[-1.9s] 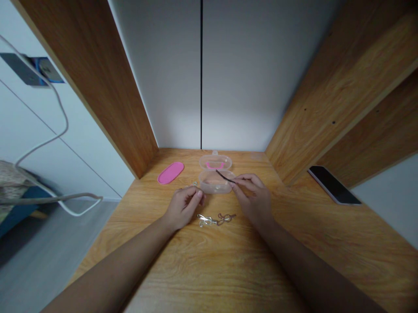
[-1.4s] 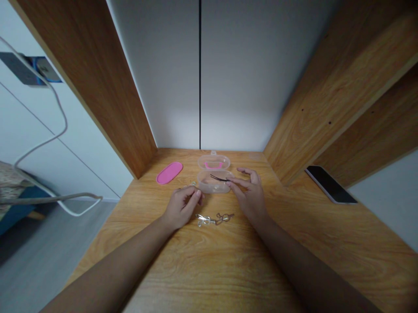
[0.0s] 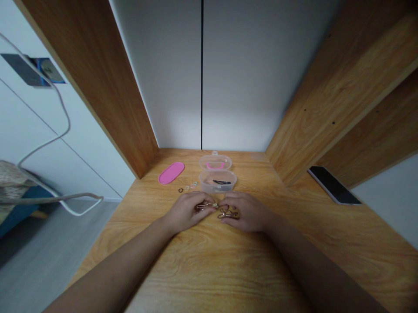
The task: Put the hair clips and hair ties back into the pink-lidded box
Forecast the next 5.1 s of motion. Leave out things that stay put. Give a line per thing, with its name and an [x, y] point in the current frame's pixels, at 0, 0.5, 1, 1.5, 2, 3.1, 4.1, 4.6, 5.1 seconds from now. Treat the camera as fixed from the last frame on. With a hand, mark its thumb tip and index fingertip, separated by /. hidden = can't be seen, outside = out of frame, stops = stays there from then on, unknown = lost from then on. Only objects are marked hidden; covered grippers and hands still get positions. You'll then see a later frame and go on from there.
shiny gold hair clip: [207, 205] [211, 210] [208, 205] [209, 197] [211, 198] [210, 192] [210, 192] [209, 191] [211, 197]
looped rose-gold hair clip: [228, 212] [226, 211] [223, 206] [222, 201] [221, 199] [220, 198] [221, 196] stops
left hand: [214, 210]/[213, 206] [210, 207]/[216, 211] [205, 204]/[215, 207] [212, 204]/[212, 193] [214, 204]/[216, 201] [213, 203]/[212, 197] [212, 202]/[212, 196] [212, 200]/[211, 194] [213, 204]/[214, 200]
right hand: [224, 219]/[218, 210] [221, 219]/[216, 209] [221, 207]/[216, 207] [220, 208]/[222, 200] [219, 203]/[219, 197] [220, 201]/[223, 195] [222, 196]/[222, 190] [222, 195]/[221, 189] [222, 196]/[223, 194]

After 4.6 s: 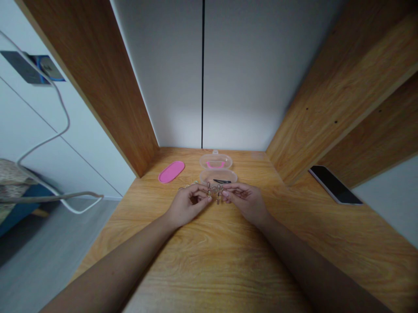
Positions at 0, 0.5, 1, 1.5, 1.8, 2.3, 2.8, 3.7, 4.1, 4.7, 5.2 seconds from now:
shiny gold hair clip: [210, 190] [212, 196] [213, 198] [214, 198] [214, 197] [214, 196] [216, 200] [226, 180] [229, 177] [219, 183] [219, 183]
looped rose-gold hair clip: [221, 195] [220, 194] [220, 193] [220, 195] [220, 194] [220, 194] [218, 198] [227, 180] [230, 177] [222, 183] [222, 183]
left hand: [213, 199]/[212, 194] [214, 204]/[214, 199] [214, 204]/[215, 200] [213, 204]/[217, 199] [214, 203]/[217, 199] [213, 201]/[216, 197] [215, 206]/[216, 200] [207, 192]/[209, 188] [201, 188]/[204, 187] [192, 183]/[195, 180] [191, 187]/[194, 180]
right hand: [223, 194]/[222, 189] [223, 195]/[223, 193] [222, 196]/[223, 196] [222, 195]/[223, 195] [223, 195]/[223, 194] [223, 195]/[224, 195] [222, 196]/[221, 193] [235, 183]/[234, 182] [236, 178]/[235, 176] stops

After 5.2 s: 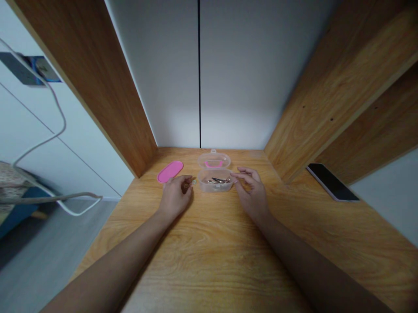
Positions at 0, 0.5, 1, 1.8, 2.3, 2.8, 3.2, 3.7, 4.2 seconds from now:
pink oval tray: [170, 171] [170, 171] [170, 171] [175, 164] [213, 179] [216, 175] stops
left hand: [190, 187]/[192, 179] [191, 187]/[193, 180] [186, 188]/[190, 182] [175, 174]/[167, 161] [201, 191]/[203, 174] [198, 188]/[200, 172] [198, 188]/[201, 175] [199, 191]/[202, 174] [199, 192]/[203, 175]
right hand: [237, 179]/[232, 174] [235, 179]/[231, 175] [236, 179]/[231, 175] [238, 178]/[233, 174] [227, 186]/[224, 178] [229, 185]/[226, 183] [229, 183]/[227, 180] [229, 184]/[226, 180] [228, 186]/[224, 176]

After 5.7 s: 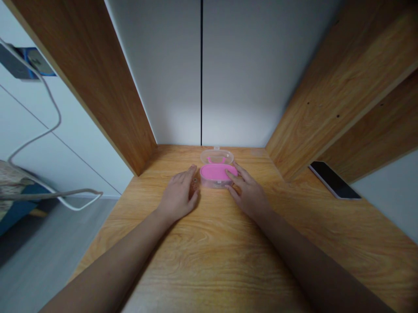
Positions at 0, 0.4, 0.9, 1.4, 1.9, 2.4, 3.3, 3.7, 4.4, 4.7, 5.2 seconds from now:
left hand: [197, 190]/[198, 169] [195, 188]/[195, 183] [193, 189]/[194, 188] [196, 186]/[196, 188] [195, 187]/[197, 187] [190, 188]/[195, 188] [187, 186]/[191, 187] [179, 182]/[185, 179] [187, 188]/[184, 188] stops

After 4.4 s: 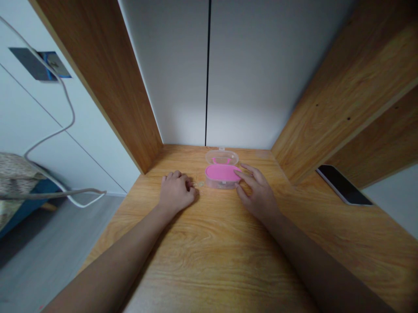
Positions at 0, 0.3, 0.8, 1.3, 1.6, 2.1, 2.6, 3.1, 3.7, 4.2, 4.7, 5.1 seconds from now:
left hand: [192, 188]/[189, 188] [191, 188]/[189, 187] [192, 187]/[190, 187] [191, 186]/[192, 184] [194, 187]/[196, 184] [197, 186]/[197, 187] [194, 186]/[196, 185] [191, 188]/[194, 184] [193, 188]/[192, 189] [190, 186]/[188, 186] [198, 187]/[197, 184] [196, 181]/[195, 183]

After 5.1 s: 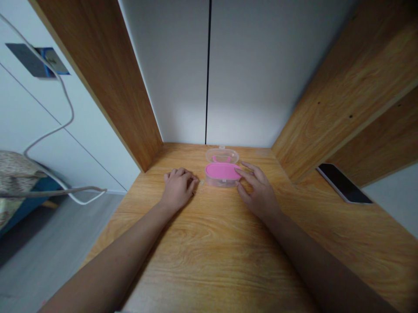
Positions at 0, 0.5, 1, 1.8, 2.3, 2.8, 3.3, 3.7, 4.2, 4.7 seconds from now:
bunch of small hair ties: [197, 182] [219, 196] [222, 199] [221, 195] [221, 183] [223, 181] [221, 192] [222, 193] [220, 193] [221, 197]
left hand: [196, 179]/[195, 181] [216, 196]/[217, 197] [218, 201]/[220, 198] [218, 197]/[217, 198] [212, 184]/[210, 188] [212, 183]/[211, 188] [219, 195]/[218, 196] [220, 198]/[220, 197] [220, 197]/[219, 197] [222, 198]/[221, 200]
right hand: [239, 182]/[235, 169] [226, 198]/[222, 196] [225, 199]/[226, 200] [226, 197]/[226, 198] [235, 186]/[235, 190] [239, 181]/[239, 185] [227, 194]/[226, 196] [226, 194]/[224, 197] [224, 197]/[225, 194] [224, 199]/[223, 197]

